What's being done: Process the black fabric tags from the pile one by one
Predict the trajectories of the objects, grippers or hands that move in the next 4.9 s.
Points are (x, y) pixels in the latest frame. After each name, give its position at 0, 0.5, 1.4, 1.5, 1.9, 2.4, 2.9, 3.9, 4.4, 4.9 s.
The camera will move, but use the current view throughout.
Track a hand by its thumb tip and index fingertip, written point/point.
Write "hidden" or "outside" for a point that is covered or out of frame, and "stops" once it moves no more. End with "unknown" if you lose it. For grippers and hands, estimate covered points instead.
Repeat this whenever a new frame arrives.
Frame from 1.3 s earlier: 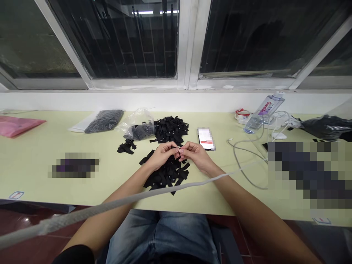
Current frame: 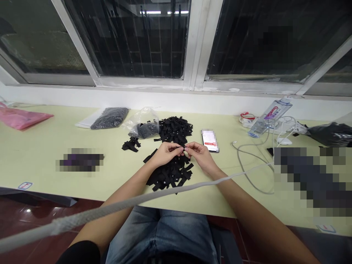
black fabric tag: (184, 149) (180, 127) hidden hidden hidden hidden hidden hidden hidden hidden
black fabric tag: hidden hidden (179, 154) (180, 153) (179, 152) (179, 150) (182, 147) (182, 148) stops
left hand: (184, 149)/(185, 153) (175, 151)/(178, 150) (177, 155)/(180, 155) (178, 155)/(181, 155) (181, 157)/(180, 156) (177, 152)/(181, 151) (177, 153)/(183, 150) (181, 149)/(182, 150) (183, 152)/(181, 155) (181, 153)/(179, 157)
right hand: (186, 149)/(185, 149) (180, 124)/(182, 125) (181, 155)/(179, 156) (182, 155)/(181, 156) (183, 151)/(179, 153) (182, 151)/(179, 148) (185, 148)/(183, 147) (185, 149)/(182, 149) (183, 151)/(184, 152) (183, 153)/(186, 155)

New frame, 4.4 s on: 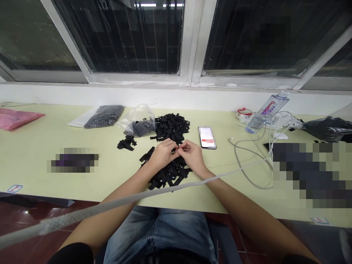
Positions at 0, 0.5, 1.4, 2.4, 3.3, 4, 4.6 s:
left hand: (179, 150)/(177, 152) (178, 151)/(176, 155) (177, 147)/(177, 149) (177, 142)/(175, 141) (180, 144)/(179, 146) (180, 144)/(179, 145) (178, 142)/(178, 144)
right hand: (179, 149)/(180, 150) (179, 151)/(183, 152) (181, 147)/(184, 147) (182, 142)/(181, 143) (181, 143)/(181, 142) (182, 142)/(186, 141) (182, 143)/(186, 141)

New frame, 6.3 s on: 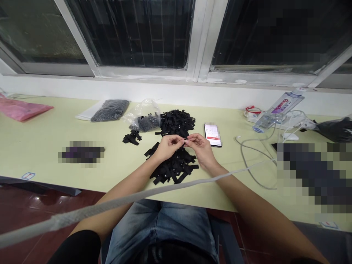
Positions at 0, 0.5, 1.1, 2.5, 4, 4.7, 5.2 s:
black fabric tag: (185, 140) (185, 140) (184, 142) (175, 116) hidden hidden hidden
left hand: (186, 140)/(186, 144) (185, 140)/(185, 144) (184, 143)/(183, 145) (175, 117)/(175, 117) (182, 142)/(182, 142) (181, 146)/(182, 147) (184, 149)/(182, 151)
right hand: (187, 140)/(189, 138) (187, 141)/(189, 139) (186, 142)/(188, 142) (189, 155)/(189, 154) (188, 143)/(186, 140) (184, 144)/(183, 144) (184, 148)/(187, 148)

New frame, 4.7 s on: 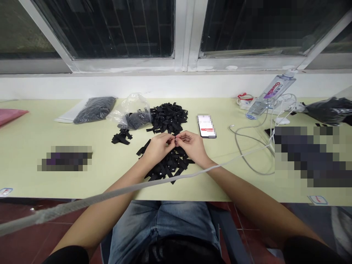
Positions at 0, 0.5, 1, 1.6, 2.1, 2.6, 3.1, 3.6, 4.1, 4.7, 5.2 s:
right hand: (177, 139)/(176, 139) (178, 143)/(181, 143) (177, 143)/(181, 145) (177, 145)/(181, 146) (176, 145)/(179, 147) (178, 137)/(179, 137) (180, 133)/(178, 135) (178, 136)/(180, 133) (180, 133)/(184, 132) stops

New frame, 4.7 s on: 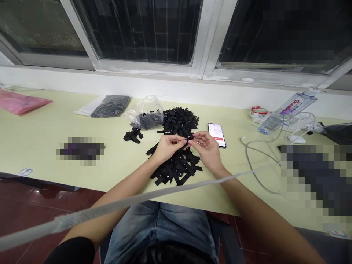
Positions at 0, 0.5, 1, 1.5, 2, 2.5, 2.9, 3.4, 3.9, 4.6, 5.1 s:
left hand: (188, 141)/(188, 142) (188, 143)/(188, 141) (187, 140)/(187, 144) (183, 139)/(190, 142) (173, 129)/(188, 133) (177, 132)/(190, 136) (184, 134)/(181, 143) (183, 134)/(184, 140) (181, 133)/(187, 135) (192, 144)/(191, 148) (191, 143)/(188, 144)

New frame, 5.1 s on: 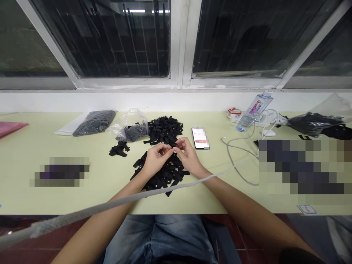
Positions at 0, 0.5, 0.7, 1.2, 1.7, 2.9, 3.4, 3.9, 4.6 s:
black fabric tag: (174, 146) (173, 146) (173, 148) (172, 148) (173, 148) (165, 140) hidden hidden hidden
left hand: (175, 150)/(173, 151) (173, 150)/(172, 151) (173, 150)/(172, 152) (172, 150)/(171, 152) (172, 147)/(170, 146) (166, 136)/(162, 143) (174, 150)/(176, 149) (178, 152)/(177, 151) (172, 148)/(171, 151)
right hand: (175, 148)/(177, 144) (174, 148)/(178, 145) (175, 147)/(179, 146) (175, 149)/(177, 146) (178, 145)/(181, 141) (176, 152)/(175, 151) (176, 155)/(177, 156) (176, 147)/(177, 148) (184, 141)/(184, 138)

